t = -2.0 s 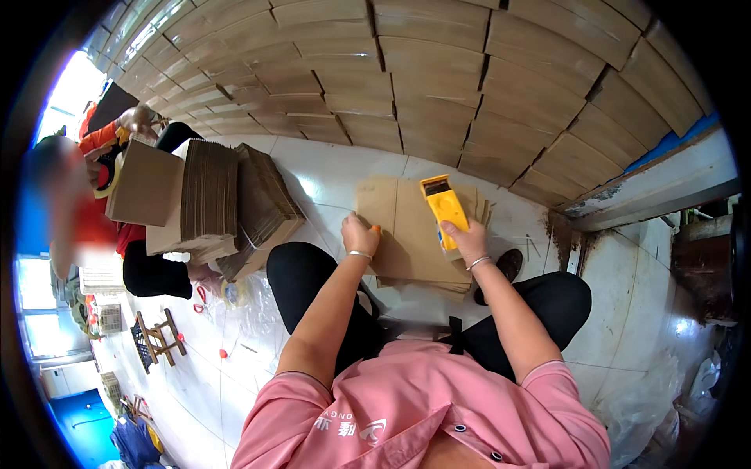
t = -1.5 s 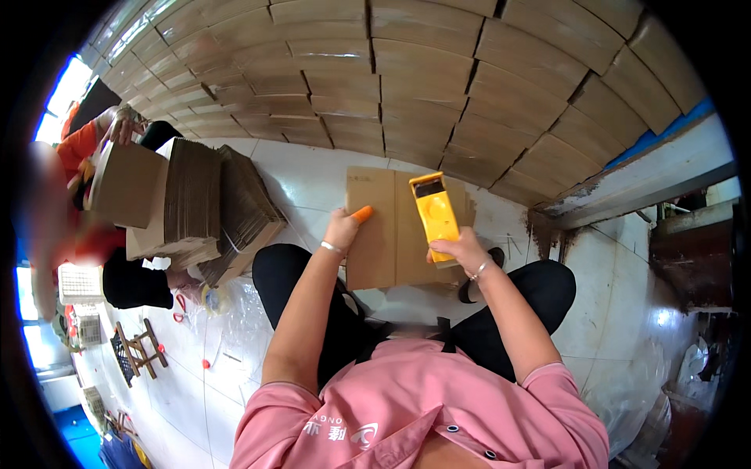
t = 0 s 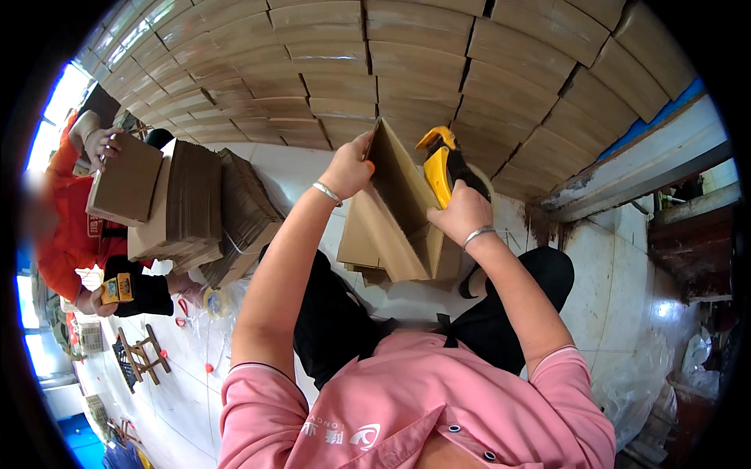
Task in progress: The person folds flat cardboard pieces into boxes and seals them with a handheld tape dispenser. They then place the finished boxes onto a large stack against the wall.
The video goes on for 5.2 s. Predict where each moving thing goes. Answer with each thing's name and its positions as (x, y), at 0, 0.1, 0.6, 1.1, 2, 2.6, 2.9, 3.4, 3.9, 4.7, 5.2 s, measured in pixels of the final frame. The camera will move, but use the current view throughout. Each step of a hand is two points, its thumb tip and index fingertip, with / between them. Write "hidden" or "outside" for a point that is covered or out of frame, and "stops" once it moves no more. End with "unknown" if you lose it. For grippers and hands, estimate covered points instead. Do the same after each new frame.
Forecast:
yellow tape dispenser: (445, 170) (448, 164) (457, 139) (490, 198) (475, 198) (498, 176) (417, 191) (413, 207) (411, 213) (424, 203) (426, 212)
brown cardboard box: (397, 205) (394, 204) (402, 213) (416, 221) (408, 225) (410, 223) (399, 230) (375, 238) stops
left hand: (371, 164)/(372, 132) (350, 170)/(357, 135) (346, 199)/(335, 171) (359, 205)/(346, 173) (388, 215)/(372, 204) (376, 188)/(372, 180) (378, 203)/(380, 180) (350, 182)/(367, 192) (355, 189)/(363, 187) (361, 177)/(380, 180) (316, 193)/(325, 203)
right hand: (435, 211)/(455, 199) (440, 203)/(459, 191) (443, 177)/(466, 165) (471, 224)/(484, 218) (449, 226)/(481, 222) (507, 192)/(498, 192) (452, 208)/(439, 207) (439, 221)/(436, 216) (438, 228)/(433, 221) (455, 216)/(446, 207) (456, 224)/(454, 217)

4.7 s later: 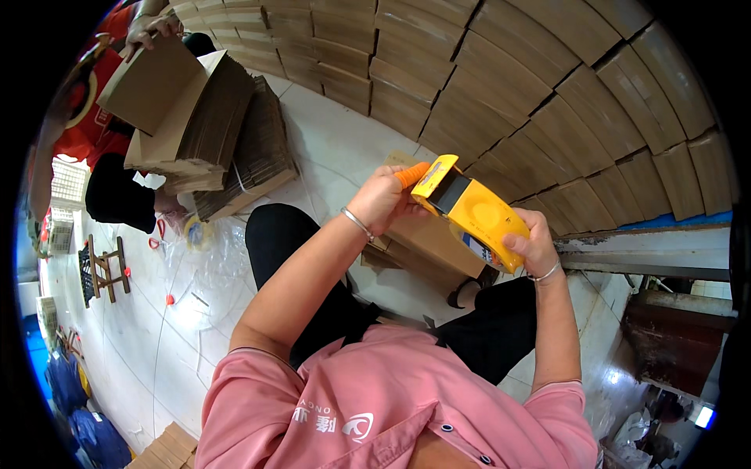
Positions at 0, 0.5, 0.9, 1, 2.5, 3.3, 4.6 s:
yellow tape dispenser: (475, 213) (475, 222) (463, 229) (459, 230) (488, 250) (500, 223) (523, 208)
brown cardboard box: (434, 234) (434, 234) (424, 223) (425, 223) (474, 246) (508, 274) hidden
left hand: (419, 162)/(435, 172) (359, 158)/(364, 171) (376, 207)/(375, 214) (376, 212)/(371, 215) (405, 248)/(427, 179) (483, 254)/(506, 213) unknown
right hand: (506, 240)/(492, 224) (505, 248)/(495, 236) (488, 253)/(484, 239) (484, 252)/(481, 238) (490, 269)/(503, 266) (488, 242)/(502, 246) (517, 221)/(523, 225)

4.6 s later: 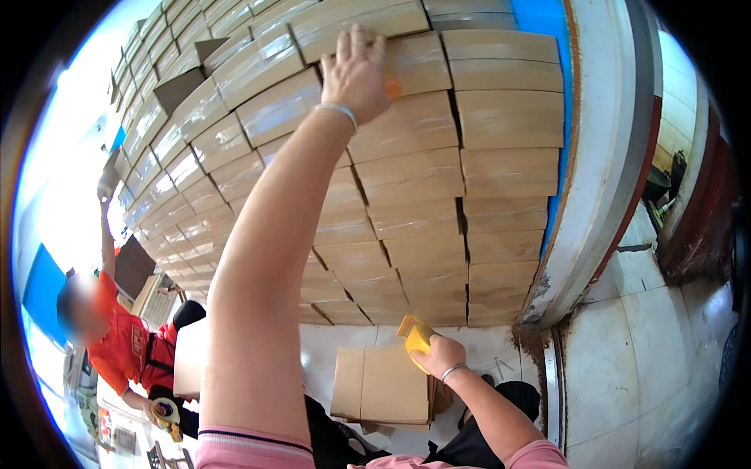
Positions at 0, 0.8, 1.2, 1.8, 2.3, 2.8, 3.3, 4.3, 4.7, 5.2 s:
yellow tape dispenser: (417, 339) (388, 366) (385, 373) (380, 377) (418, 359) (399, 370) (371, 365) (394, 312) (415, 359) (407, 352)
brown cardboard box: (383, 382) (384, 385) (383, 386) (385, 382) (354, 368) (377, 385) (360, 383) (369, 386) (359, 383) (361, 382)
left hand: (395, 82)/(384, 38) (350, 389)/(341, 387) (354, 383)/(342, 383) (352, 374)/(342, 379) (338, 386)/(335, 375) (383, 446)/(376, 409) (361, 352)/(352, 327) (325, 371)/(324, 369) (311, 366)/(307, 365) (336, 381)/(324, 374)
right hand: (413, 353)/(431, 349) (384, 373)/(395, 374) (384, 391)/(388, 391) (378, 401)/(381, 398) (404, 380)/(408, 379) (381, 391)/(394, 387) (353, 388)/(368, 380) (387, 345)/(408, 332) (399, 380)/(414, 374) (389, 385)/(421, 370)

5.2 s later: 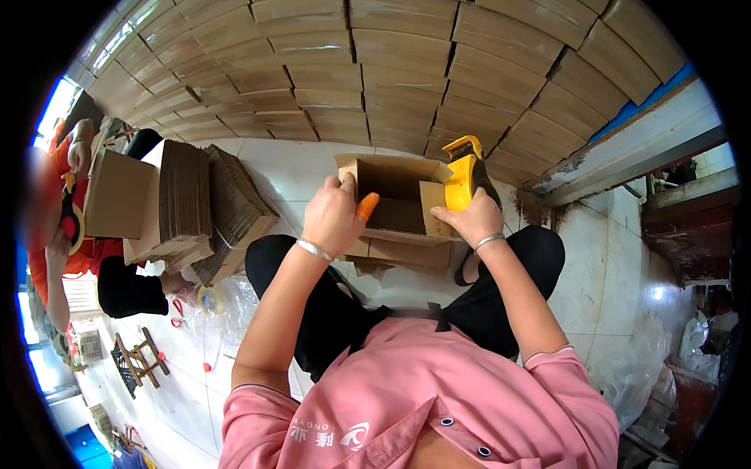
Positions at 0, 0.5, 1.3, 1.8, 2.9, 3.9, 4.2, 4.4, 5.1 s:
yellow tape dispenser: (462, 176) (452, 183) (434, 148) (475, 170) (414, 188) (411, 192) (405, 196) (405, 194) (412, 199)
brown cardboard box: (394, 204) (387, 199) (395, 209) (406, 207) (388, 216) (388, 216) (382, 216) (372, 215) (398, 219)
left hand: (372, 199)/(349, 190) (356, 175)/(347, 168) (372, 179)/(367, 159) (377, 184)/(372, 171) (328, 157)/(333, 156) (314, 182)/(319, 190) (353, 205)/(350, 206) (347, 206)/(337, 191) (368, 230)/(376, 169)
right hand: (435, 212)/(470, 202) (430, 208)/(454, 209) (467, 176)/(453, 173) (452, 183)/(469, 191) (446, 201)/(439, 202) (441, 199)/(438, 199) (431, 202)/(431, 201) (431, 200)/(432, 200) (431, 210)/(438, 206)

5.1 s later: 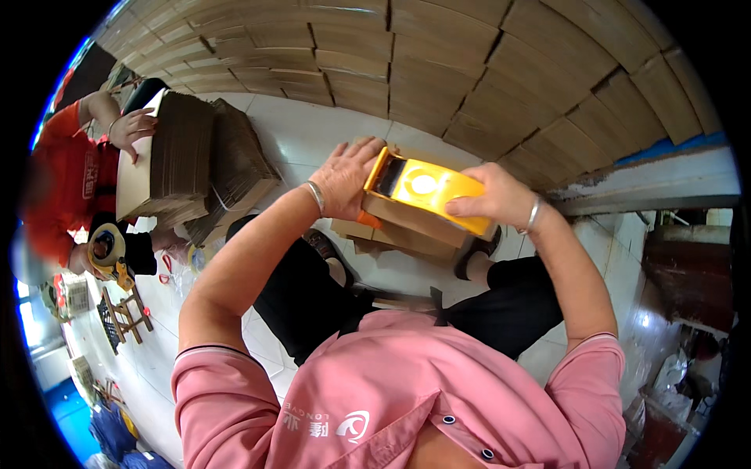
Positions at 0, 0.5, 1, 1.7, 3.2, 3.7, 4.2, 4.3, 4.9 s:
yellow tape dispenser: (428, 191) (499, 232) (488, 187) (523, 174) (516, 152) (548, 144) (445, 156) (441, 164) (488, 164)
brown cardboard box: (408, 209) (421, 195) (427, 199) (542, 162) hidden hidden hidden hidden hidden
brown cardboard box: (387, 234) (387, 234) (387, 234) (387, 234) (387, 234) (387, 234) (412, 189) (411, 188) (412, 180)
left hand: (374, 214)/(391, 150) (372, 214)/(392, 142) (388, 219)/(424, 164) (505, 144)/(485, 37) unknown
right hand: (448, 209)/(455, 203) (511, 247)/(514, 242) (472, 209)/(488, 211) (506, 190)/(520, 195) (510, 172)/(511, 176) (551, 164)/(536, 157) (431, 180)/(437, 180) (426, 191)/(441, 191) (463, 187)/(477, 189)

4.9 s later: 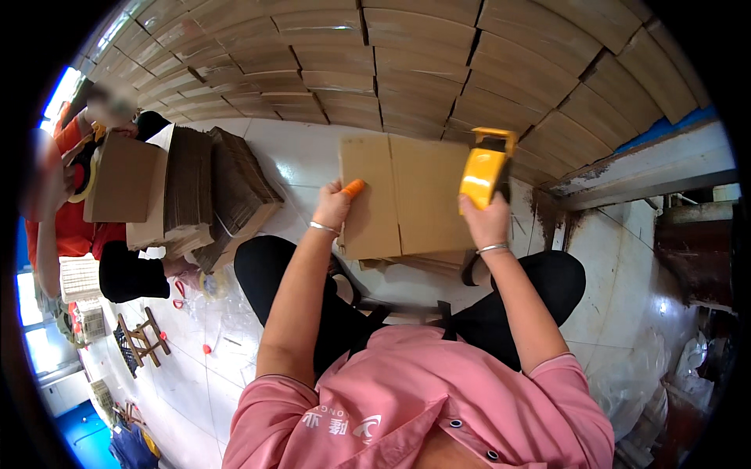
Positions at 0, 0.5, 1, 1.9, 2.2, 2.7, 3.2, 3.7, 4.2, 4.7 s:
yellow tape dispenser: (486, 170) (494, 184) (469, 183) (478, 123) (501, 182) (487, 186) (483, 187) (481, 159) (414, 198) (412, 205)
brown cardboard box: (405, 196) (449, 211) (431, 211) (403, 207) (414, 212) (413, 214) (413, 212) (405, 214) (386, 228) (386, 228)
left hand: (359, 184)/(363, 180) (406, 270)/(420, 238) (464, 155)/(448, 119) (340, 186)/(328, 161) (355, 190)/(337, 158) (383, 212)/(376, 202) (378, 168)/(371, 153) (390, 179)/(380, 156) (347, 170)/(359, 172) (361, 174)/(370, 181)
right hand: (462, 196)/(477, 196) (464, 189)/(465, 198) (437, 201)/(446, 199) (447, 152)/(465, 146) (474, 205)/(483, 197) (458, 212)/(479, 209) (455, 208)/(479, 209) (514, 198)/(490, 188) (445, 220)/(439, 212) (439, 230)/(435, 218)

